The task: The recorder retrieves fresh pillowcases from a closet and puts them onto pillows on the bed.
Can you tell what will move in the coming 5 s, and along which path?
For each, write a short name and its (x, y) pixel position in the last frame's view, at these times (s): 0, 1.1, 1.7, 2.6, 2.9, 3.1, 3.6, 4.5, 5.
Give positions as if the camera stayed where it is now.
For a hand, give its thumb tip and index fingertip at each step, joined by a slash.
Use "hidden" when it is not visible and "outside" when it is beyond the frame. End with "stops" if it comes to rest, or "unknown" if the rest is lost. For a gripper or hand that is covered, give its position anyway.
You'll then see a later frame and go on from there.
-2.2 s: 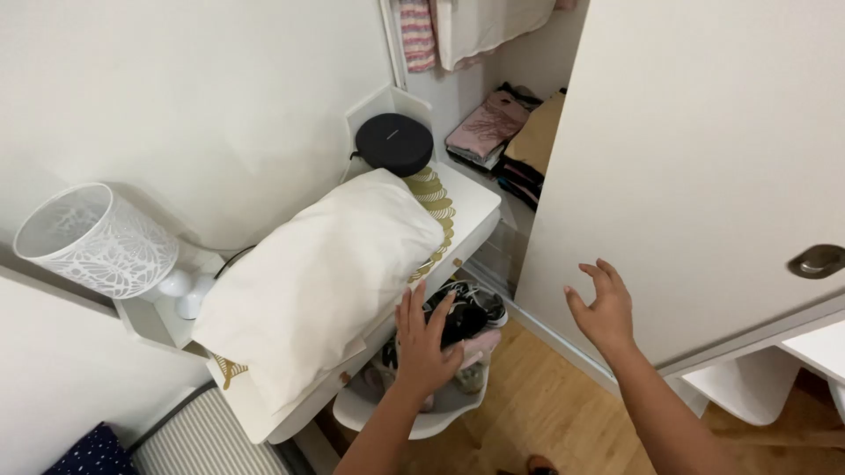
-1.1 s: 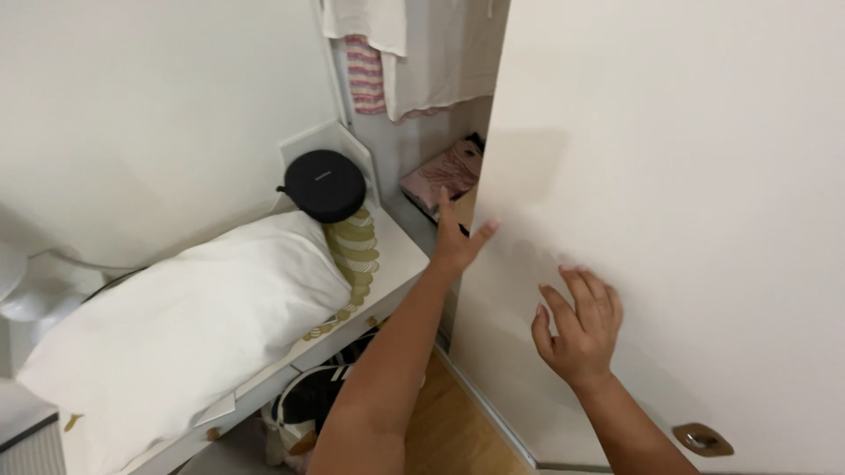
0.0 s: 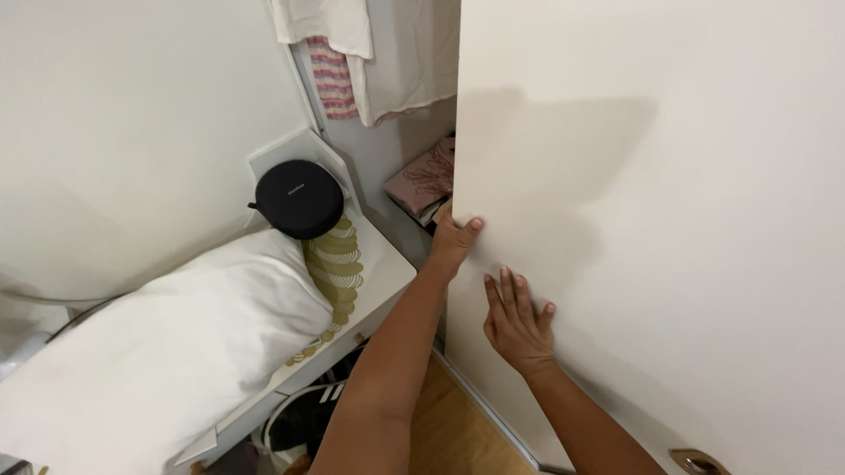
cream sliding closet door with metal handle: (647, 224) (619, 201) (582, 174) (553, 172) (531, 192) (520, 197) (535, 208) (500, 210) (461, 198)
white sliding closet door with tan patch: hidden hidden hidden hidden (742, 164) (742, 164) (706, 190) (604, 189) (537, 174)
left hand: (484, 218)/(476, 202) (429, 219)/(453, 226) (404, 205)/(417, 209) (442, 244)/(425, 243) (476, 279)/(441, 268) (485, 287)/(447, 275) (493, 289)/(453, 274) (474, 268)/(436, 259) (474, 248)/(446, 236)
right hand: (494, 306)/(493, 273) (499, 324)/(491, 294) (470, 298)/(462, 269) (494, 318)/(487, 301) (552, 353)/(599, 347) (531, 353)/(601, 323) (519, 348)/(586, 301) (506, 301)/(545, 272) (483, 254)/(503, 230)

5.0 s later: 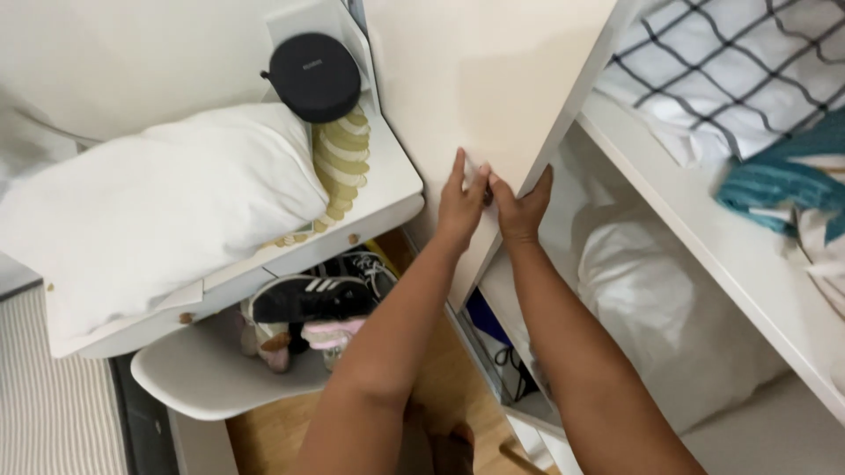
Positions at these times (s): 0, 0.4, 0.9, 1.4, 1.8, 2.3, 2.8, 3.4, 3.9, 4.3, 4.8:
cream sliding closet door with metal handle: (482, 92) (456, 8) outside outside outside outside outside outside outside outside (412, 12)
white sliding closet door with tan patch: (585, 79) (568, 14) outside hidden hidden hidden hidden hidden hidden outside outside
left hand: (487, 168)/(461, 149) (471, 155)/(458, 145) (460, 150)/(455, 140) outside outside outside outside outside (379, 83)/(354, 53) (484, 240)/(438, 159) (486, 244)/(433, 190)
right hand: (495, 176)/(526, 154) (478, 155)/(543, 135) (477, 145)/(529, 131) (403, 161)/(409, 138) outside outside outside outside (355, 56)/(345, 8) (440, 147)/(523, 102) (454, 133)/(550, 71)

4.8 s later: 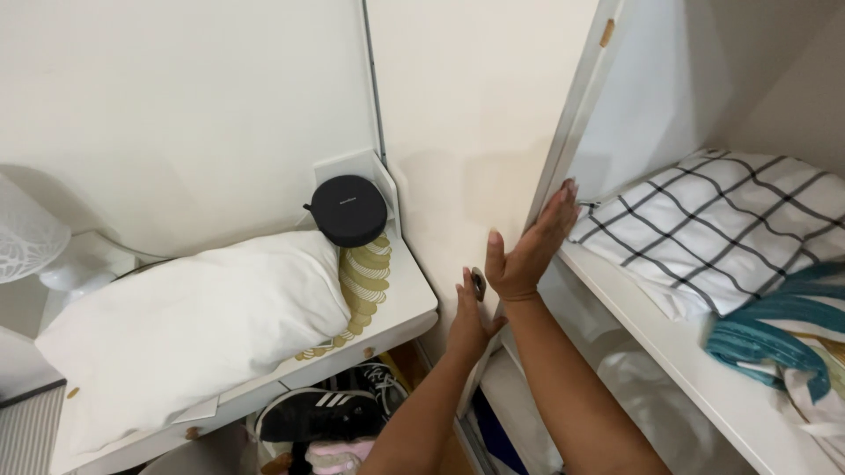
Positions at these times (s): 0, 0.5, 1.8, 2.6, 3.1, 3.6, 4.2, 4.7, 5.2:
cream sliding closet door with metal handle: (469, 152) (475, 147) (518, 257) stops
white sliding closet door with tan patch: (576, 119) (583, 109) (643, 265) stops
white pillowcase with black grid: (700, 224) (700, 224) (821, 304) outside outside outside outside outside outside
plain white pillowcase: (671, 301) (671, 301) (657, 342) (536, 323) outside outside hidden hidden (724, 410)
left hand: (506, 318)/(461, 269) (507, 319)/(464, 266) (655, 320)/(652, 256) outside outside outside outside (444, 456)/(512, 420) (523, 448)/(524, 375)
right hand: (493, 228)/(562, 191) (490, 231)/(566, 192) (686, 329)/(687, 311) (542, 398)/(518, 374) outside outside outside (623, 410)/(583, 379) (640, 419)/(676, 379)

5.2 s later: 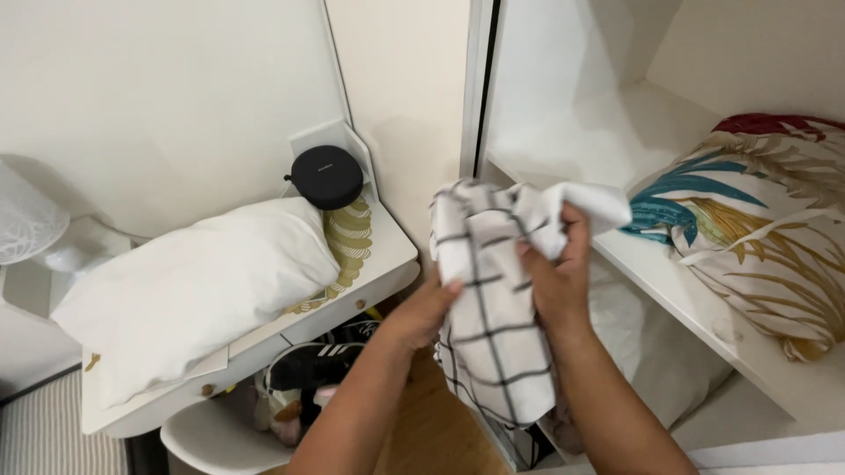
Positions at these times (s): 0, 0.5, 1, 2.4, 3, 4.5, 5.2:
white pillowcase with black grid: (491, 303) (486, 290) (471, 262) outside outside outside outside
plain white pillowcase: (581, 208) (549, 238) (584, 171) hidden hidden hidden hidden
left hand: (450, 279)/(460, 245) (479, 265)/(489, 265) (450, 228)/(469, 237) outside outside outside outside
right hand: (531, 237)/(556, 204) (553, 191)/(550, 173) (615, 115)/(714, 85) (214, 408)/(216, 392) outside (49, 290)/(42, 292) outside

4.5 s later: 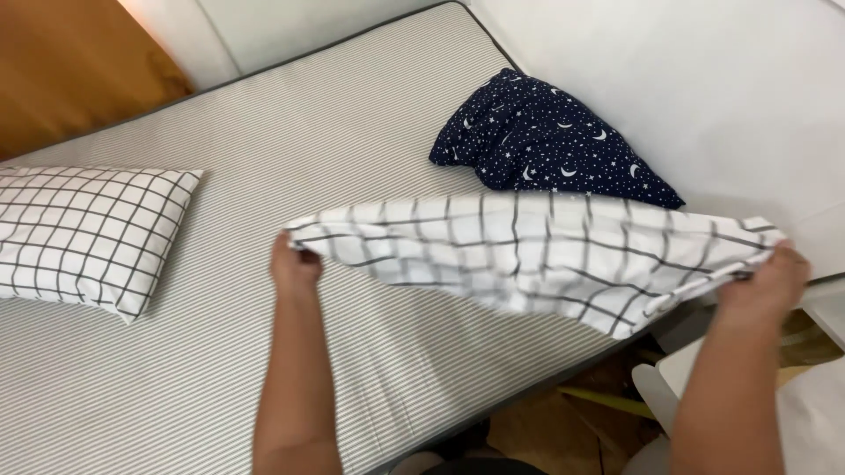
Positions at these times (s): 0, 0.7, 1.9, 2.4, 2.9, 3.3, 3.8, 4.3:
white pillowcase with black grid: (535, 257) (439, 277) (419, 295) (492, 249) (490, 246) (463, 259) (483, 236) (513, 265)
left hand: (282, 233)/(291, 228) (473, 233)/(482, 246) (420, 250)/(429, 250) (416, 249)/(422, 235) (471, 232)/(471, 229) (454, 232)/(441, 237) (388, 221)/(407, 219) (427, 257)/(435, 262)
right hand: (779, 239)/(769, 228) (446, 311)/(452, 309) (437, 317)/(438, 302) (488, 243)/(471, 233) (484, 253)/(490, 238) (490, 245)/(491, 244) (583, 229)/(572, 220) (633, 240)/(616, 218)

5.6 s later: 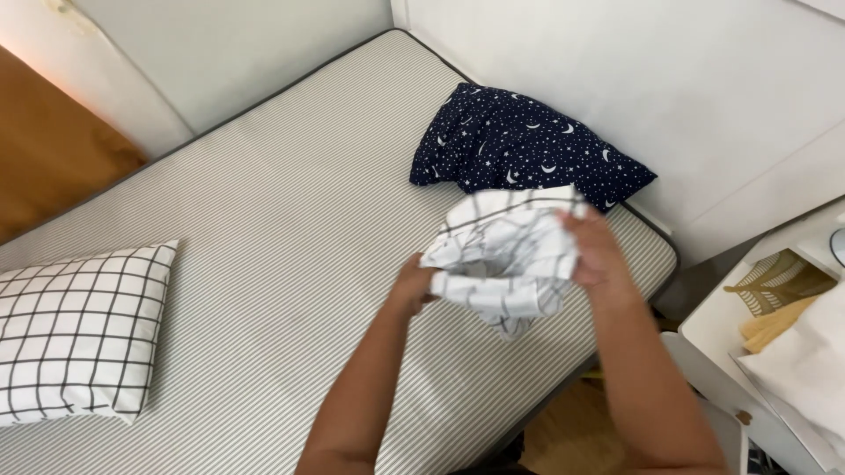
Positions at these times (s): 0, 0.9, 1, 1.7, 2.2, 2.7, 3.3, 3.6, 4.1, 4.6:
white pillowcase with black grid: (504, 257) (459, 286) (472, 285) (501, 240) (449, 235) (445, 249) (391, 284) (406, 308) (380, 352) (330, 353)
navy moon-and-star pillow: (528, 145) (528, 145) (528, 145) (528, 145) (528, 145) (517, 67) (482, 234) (445, 309) outside hidden
left hand: (446, 267)/(441, 255) (428, 277)/(432, 253) (406, 270)/(406, 257) (445, 231)/(441, 194) (416, 206)/(393, 186) (440, 247)/(438, 217) (443, 277)/(433, 281) (442, 271)/(447, 272) (529, 373)/(498, 386) (279, 309)/(276, 299)
right hand: (550, 212)/(544, 205) (507, 239)/(505, 231) (508, 238)/(510, 232) (575, 206)/(558, 202) (514, 204)/(522, 178) (535, 210)/(528, 196) (514, 341)/(496, 333) (514, 288)/(516, 284) (563, 182)/(537, 193) (534, 265)/(526, 239)

